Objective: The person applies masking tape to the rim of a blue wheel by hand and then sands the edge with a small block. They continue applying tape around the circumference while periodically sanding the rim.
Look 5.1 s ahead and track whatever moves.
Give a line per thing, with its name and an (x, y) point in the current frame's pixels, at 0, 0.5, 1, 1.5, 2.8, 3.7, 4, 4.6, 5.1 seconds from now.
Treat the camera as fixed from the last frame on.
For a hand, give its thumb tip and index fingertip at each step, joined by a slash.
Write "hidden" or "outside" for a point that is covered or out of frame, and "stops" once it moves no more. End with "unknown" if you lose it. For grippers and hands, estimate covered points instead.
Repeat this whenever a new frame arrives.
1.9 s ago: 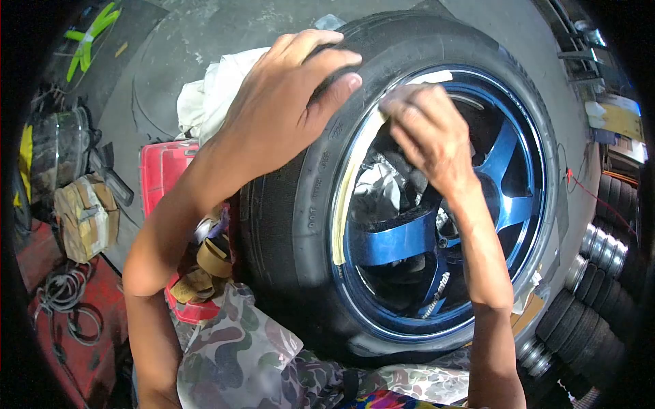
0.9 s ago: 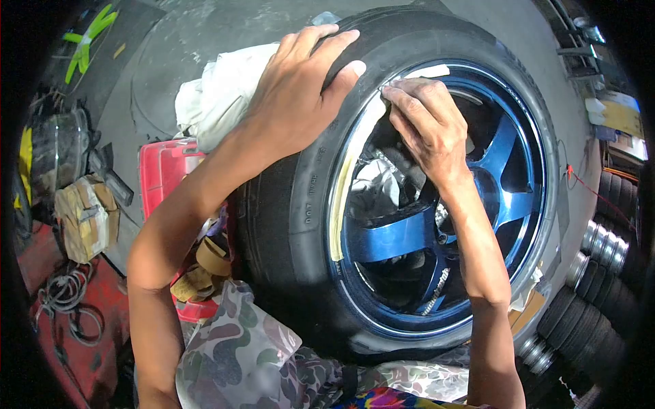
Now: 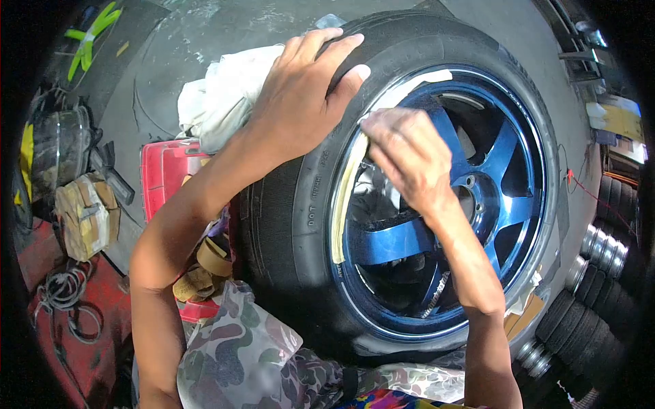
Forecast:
small pale sanding block: (364, 125) (375, 111) (380, 110) (393, 93) (381, 105) (368, 118) (367, 119) (380, 111) (370, 115)
right hand: (375, 141)/(372, 117) (378, 134)/(376, 109) (384, 131)/(383, 106) (394, 118)/(393, 94) (382, 122)/(387, 103) (376, 132)/(373, 111) (380, 131)/(377, 107) (388, 122)/(386, 99) (384, 127)/(378, 106)

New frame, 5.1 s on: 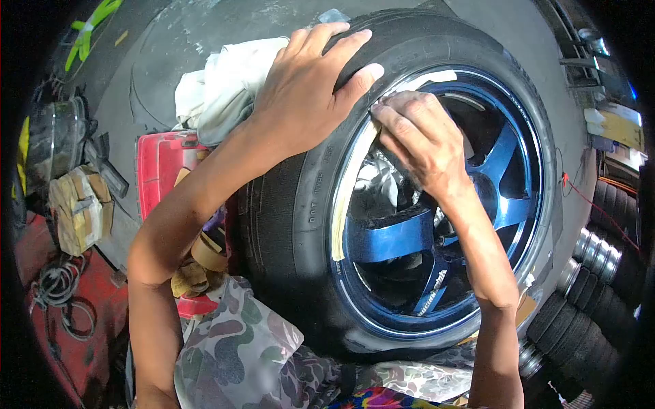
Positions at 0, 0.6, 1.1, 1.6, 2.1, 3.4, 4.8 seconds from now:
blue six-spoke wheel with black tire: (435, 197) (436, 197) (441, 197) (439, 197) (433, 200) (464, 208) (475, 253)
small pale sanding block: (376, 111) (371, 118) (371, 116) (379, 113) (394, 98) (458, 118) (521, 327)
left hand: (368, 69)/(365, 32) (369, 69)/(365, 31) (366, 91)/(373, 63) (365, 147)/(366, 139) (362, 149)/(363, 140) (393, 103)/(408, 78) (411, 228)/(385, 166)
right hand: (388, 125)/(384, 103) (380, 132)/(378, 110) (381, 129)/(383, 108) (392, 125)/(389, 104) (396, 109)/(399, 89) (455, 112)/(457, 117) (520, 326)/(526, 325)

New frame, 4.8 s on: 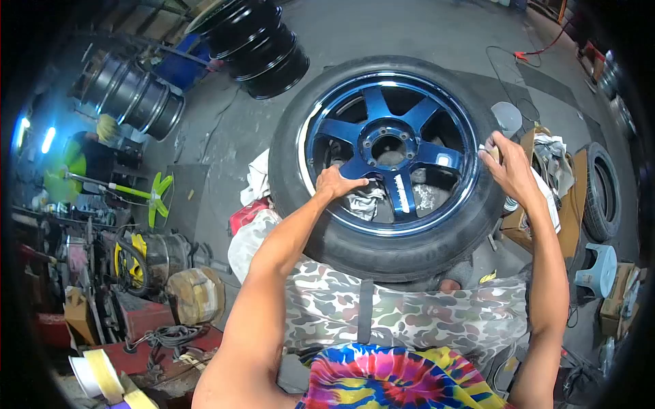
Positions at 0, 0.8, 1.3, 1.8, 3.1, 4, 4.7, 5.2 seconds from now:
blue six-spoke wheel with black tire: (389, 153) (368, 156) (360, 149) (371, 152) (356, 150) (355, 153) (360, 155) (361, 155)
small pale sanding block: (490, 152) (356, 170) (369, 165) (365, 161) (310, 156) (306, 124) (297, 143) (297, 141)
left hand: (367, 181)/(339, 167) (295, 164)/(268, 137) (299, 141)/(276, 124) (324, 92)/(305, 89) (318, 91)/(300, 98) stops
right hand: (483, 152)/(495, 147) (341, 168)/(348, 169) (357, 161)/(363, 165) (356, 160)/(360, 163) (298, 158)/(302, 161) (304, 126)/(303, 125) (302, 142)/(293, 139) (301, 143)/(293, 138)

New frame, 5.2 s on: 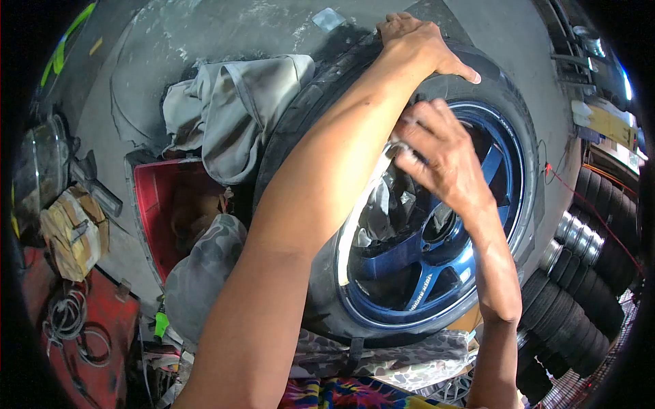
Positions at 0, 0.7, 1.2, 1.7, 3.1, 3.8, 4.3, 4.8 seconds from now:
blue six-spoke wheel with black tire: (428, 213) (428, 213) (431, 207) (433, 209) (438, 214) stops
small pale sanding block: (397, 146) (400, 146) (445, 187) (415, 160) (392, 185) (390, 196) (392, 189) (399, 177)
right hand: (398, 157)/(395, 132) (397, 158)/(394, 137) (423, 182)/(430, 176) (400, 145)/(396, 151) (374, 166)/(372, 176) (379, 173)/(373, 179) (380, 166)/(375, 176) (382, 161)/(379, 171)

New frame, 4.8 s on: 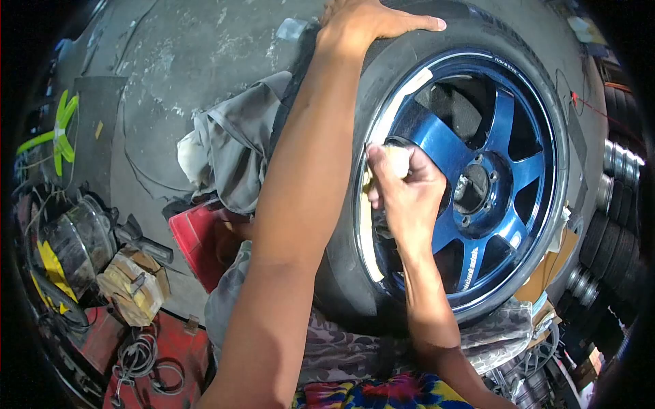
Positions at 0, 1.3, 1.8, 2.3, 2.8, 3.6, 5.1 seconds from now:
small pale sanding block: (395, 161) (399, 145) (398, 146) (400, 144) (396, 152) (403, 134) (397, 150)
right hand: (371, 150)/(373, 160) (375, 130)/(380, 144) (375, 127)/(380, 143) (380, 124)/(382, 138) (374, 139)/(377, 149) (380, 122)/(383, 138) (375, 142)/(379, 155)

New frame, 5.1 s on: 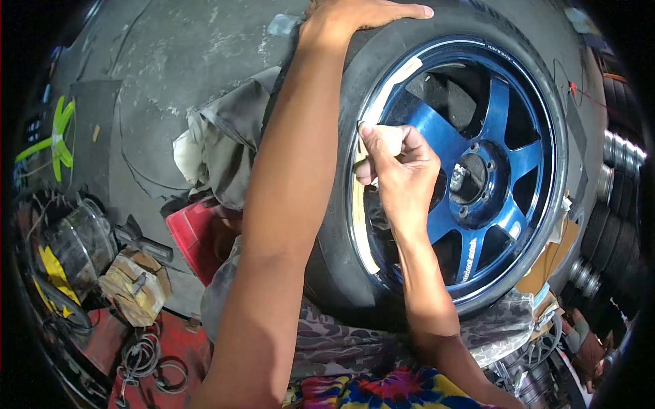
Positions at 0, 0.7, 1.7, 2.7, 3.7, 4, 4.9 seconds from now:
small pale sanding block: (388, 140) (386, 151) (384, 150) (399, 158) (418, 139) (399, 147) (394, 177)
left hand: (426, 12)/outside (430, 13)/outside (424, 12)/outside (427, 20)/(359, 0) (426, 19)/outside (427, 20)/(360, 1) (428, 19)/outside
right hand: (365, 133)/(370, 146) (366, 131)/(372, 149) (359, 127)/(369, 142) (387, 149)/(397, 145) (394, 129)/(407, 125) (383, 140)/(393, 132) (379, 165)/(390, 160)

